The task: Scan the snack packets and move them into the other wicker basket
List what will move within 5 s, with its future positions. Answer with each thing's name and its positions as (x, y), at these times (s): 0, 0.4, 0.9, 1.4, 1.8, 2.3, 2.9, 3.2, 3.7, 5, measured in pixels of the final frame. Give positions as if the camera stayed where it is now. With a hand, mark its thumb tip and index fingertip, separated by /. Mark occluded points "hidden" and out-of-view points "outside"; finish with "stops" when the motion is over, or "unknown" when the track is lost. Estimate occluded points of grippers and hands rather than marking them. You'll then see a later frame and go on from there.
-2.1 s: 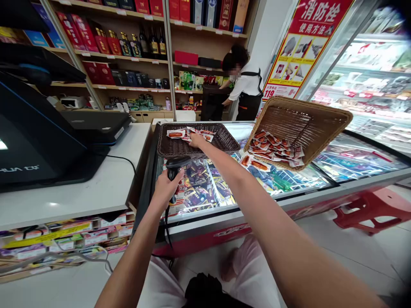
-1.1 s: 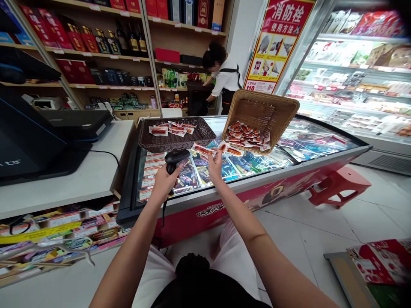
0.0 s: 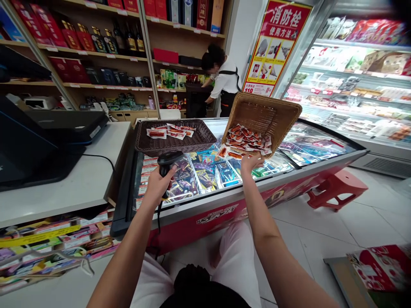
black barcode scanner: (168, 161) (148, 163) (143, 165) (163, 161) (180, 165) (179, 167) (165, 159) (156, 160) (155, 161) (180, 176)
red and white snack packet: hidden (157, 134) (155, 135) (189, 145) (199, 154) (217, 163) (238, 163) stops
red and white snack packet: hidden hidden hidden hidden hidden hidden hidden (173, 129) (167, 128) (207, 164)
left hand: (179, 166)/(170, 173) (159, 165)/(153, 174) (152, 166)/(148, 176) (171, 168)/(165, 172) (187, 175)/(180, 177) (187, 175)/(178, 179) (175, 163)/(167, 169) (166, 163)/(160, 171) (163, 163)/(159, 171) (187, 185)/(178, 188)
right hand: (245, 152)/(248, 148) (165, 134)/(162, 132) (158, 139)/(158, 135) (188, 149)/(189, 145) (200, 157)/(201, 153) (217, 166)/(220, 162) (209, 139)/(207, 139) (179, 133)/(178, 133) (168, 132)/(171, 132) (204, 161)/(208, 155)

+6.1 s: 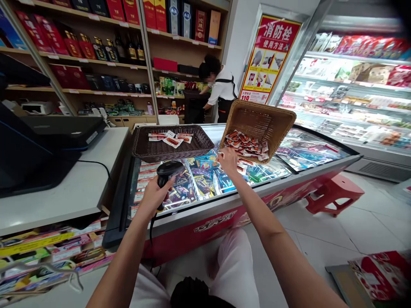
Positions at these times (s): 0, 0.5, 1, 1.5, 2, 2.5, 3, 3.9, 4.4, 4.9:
black barcode scanner: (168, 171) (161, 170) (154, 169) (169, 180) (182, 185) (186, 183) (179, 178) (159, 169) (167, 173) (173, 183)
red and white snack packet: (173, 142) (181, 148) (190, 153) (199, 160) (211, 168) (214, 172) (228, 170) hidden hidden hidden
red and white snack packet: hidden hidden hidden (176, 142) (176, 142) (176, 142) (176, 142) (186, 144) (195, 146) (205, 172)

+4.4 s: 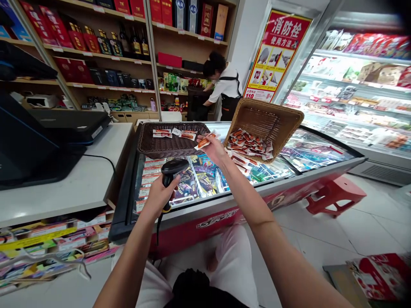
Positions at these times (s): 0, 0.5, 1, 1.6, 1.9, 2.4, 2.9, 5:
black barcode scanner: (173, 169) (179, 179) (178, 180) (179, 177) (177, 173) (170, 169) (169, 168) (170, 154)
red and white snack packet: (203, 143) (212, 169) (211, 170) (235, 157) hidden hidden hidden hidden
left hand: (183, 175)/(174, 182) (189, 189)/(179, 194) (187, 190)/(177, 198) (187, 188)/(177, 193) (186, 181)/(176, 187) (177, 172)/(173, 182) (176, 171)/(171, 180) (181, 158)/(172, 165)
right hand: (203, 132)/(204, 137) (208, 163)/(208, 161) (208, 169)/(205, 167) (235, 156)/(234, 154) (234, 151)/(234, 149) (186, 137)/(189, 134) (185, 136)/(188, 136) (216, 137)/(214, 136)

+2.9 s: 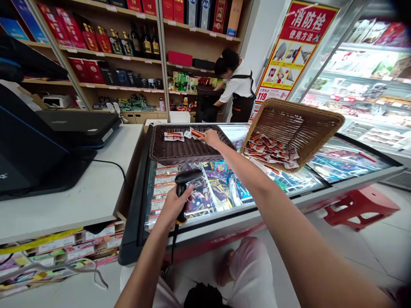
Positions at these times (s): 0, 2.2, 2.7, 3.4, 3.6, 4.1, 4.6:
black barcode scanner: (186, 180) (189, 163) (186, 167) (186, 171) (201, 184) (215, 203) (218, 201)
red and white snack packet: hidden (208, 137) (197, 137) (224, 160) (246, 182) (262, 209) (264, 207)
left hand: (196, 184)/(188, 193) (201, 169)/(189, 175) (193, 171)/(187, 179) (196, 182)/(185, 186) (207, 199)/(196, 198) (223, 217)/(212, 213) (227, 218)/(213, 215)
right hand: (199, 140)/(202, 139) (233, 141)/(231, 139) (194, 140)/(199, 137) (216, 155)/(216, 147) (229, 175)/(228, 165) (237, 197)/(236, 186) (239, 197)/(237, 186)

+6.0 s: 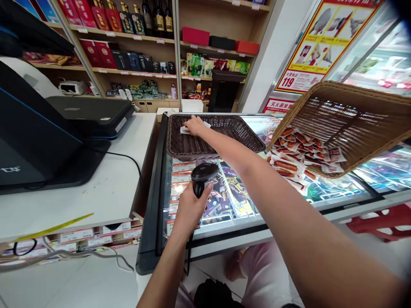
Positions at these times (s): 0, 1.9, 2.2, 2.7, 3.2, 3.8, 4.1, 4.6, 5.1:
black barcode scanner: (203, 175) (237, 193) (216, 175) (204, 173) (211, 176) (256, 206) (265, 214) (265, 208) (257, 195)
red and white snack packet: (187, 127) (294, 164) hidden hidden hidden hidden hidden hidden hidden
red and white snack packet: (186, 132) (186, 132) (186, 132) (187, 129) (216, 127) (277, 177) (278, 187) (283, 183) (311, 162)
left hand: (212, 184)/(204, 191) (260, 210)/(230, 210) (231, 183)/(214, 189) (215, 180)/(206, 189) (224, 183)/(211, 189) (282, 231)/(249, 225) (291, 238)/(258, 229) (287, 230)/(257, 224) (277, 213)/(250, 211)
right hand: (189, 132)/(187, 131) (300, 164)/(291, 158) (271, 138)/(260, 134) (192, 136)/(185, 129) (213, 128)/(213, 124) (273, 179)/(279, 173) (274, 190)/(280, 184) (284, 184)/(286, 180) (315, 162)/(319, 160)

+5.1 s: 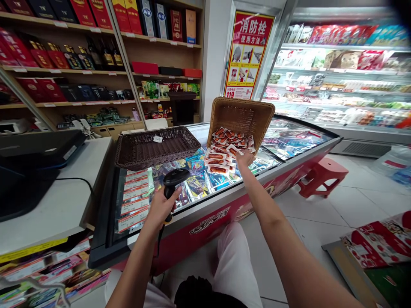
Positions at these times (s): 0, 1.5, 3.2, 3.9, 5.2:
black barcode scanner: (175, 180) (128, 181) (171, 159) (206, 159) (144, 158)
dark brown wicker tray: (157, 146) (146, 137) (287, 147) (281, 145) (281, 145)
tan wicker basket: (240, 128) (240, 128) (240, 128) (221, 127) (140, 133)
left hand: (184, 187)/(176, 193) (141, 182)/(137, 190) (179, 160)/(175, 168) (211, 158)/(209, 163) (151, 156)/(149, 160)
right hand: (237, 152)/(240, 150) (169, 152)/(168, 150) (251, 145)/(251, 144) (238, 148)/(238, 145) (175, 142)/(175, 141)

